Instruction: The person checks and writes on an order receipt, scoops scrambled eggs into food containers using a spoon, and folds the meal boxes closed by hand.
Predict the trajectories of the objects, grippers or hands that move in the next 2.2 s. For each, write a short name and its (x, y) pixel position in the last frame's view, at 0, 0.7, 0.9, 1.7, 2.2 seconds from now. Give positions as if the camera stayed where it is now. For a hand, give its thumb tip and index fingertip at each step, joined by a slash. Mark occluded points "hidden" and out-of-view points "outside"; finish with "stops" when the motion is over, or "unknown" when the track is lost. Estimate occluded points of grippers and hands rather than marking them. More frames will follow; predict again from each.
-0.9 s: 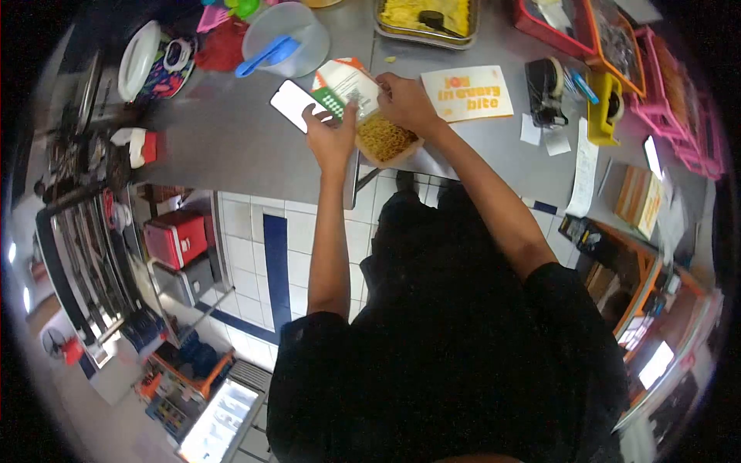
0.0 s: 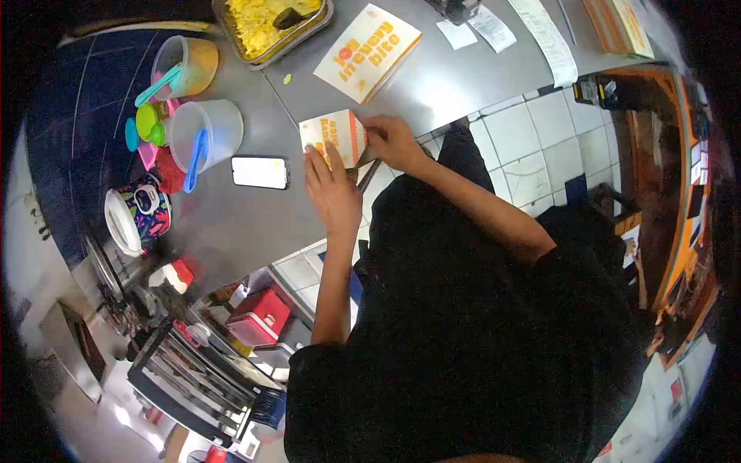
small white and orange meal box: (333, 139) (340, 140) (341, 140) (335, 138) (382, 145)
left hand: (345, 173)/(328, 144) (356, 184)/(341, 144) (364, 182)/(344, 146) (366, 148)/(300, 138) (411, 157)/(349, 140)
right hand: (366, 134)/(361, 128) (367, 166)/(369, 158) (376, 162)/(376, 156) outside outside

